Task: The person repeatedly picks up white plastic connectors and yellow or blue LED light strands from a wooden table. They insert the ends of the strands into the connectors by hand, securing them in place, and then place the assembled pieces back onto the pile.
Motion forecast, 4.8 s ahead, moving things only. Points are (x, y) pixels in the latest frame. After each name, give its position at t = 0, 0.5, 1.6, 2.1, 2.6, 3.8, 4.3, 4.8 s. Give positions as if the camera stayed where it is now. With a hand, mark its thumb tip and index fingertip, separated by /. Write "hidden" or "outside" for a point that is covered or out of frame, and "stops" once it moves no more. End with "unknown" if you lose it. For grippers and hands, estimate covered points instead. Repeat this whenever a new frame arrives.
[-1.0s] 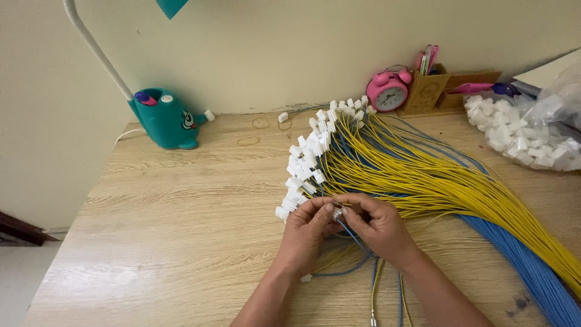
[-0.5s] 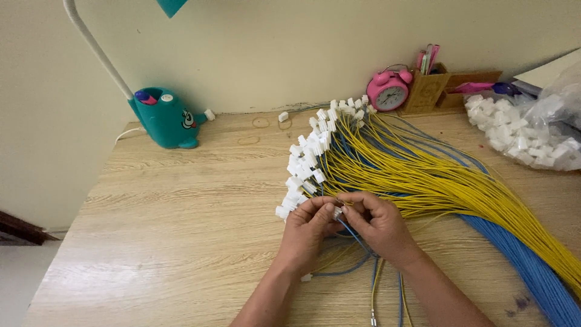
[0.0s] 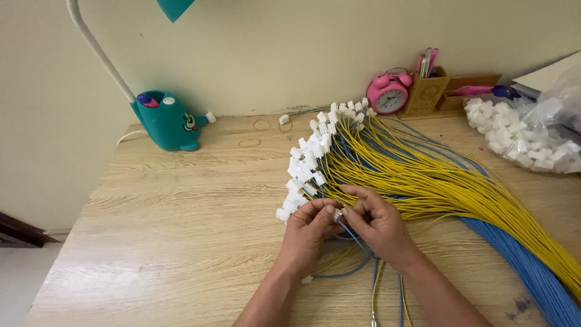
white plastic connector with blue strand: (338, 214) (328, 205) stops
left hand: (331, 209)/(337, 206) (325, 205)/(326, 197) (324, 206)/(325, 196) (328, 208)/(328, 196) (323, 206)/(323, 193) stops
right hand: (347, 213)/(342, 188) (348, 210)/(346, 208) (345, 215)/(346, 218) (345, 214)/(347, 218) (342, 210)/(341, 211) stops

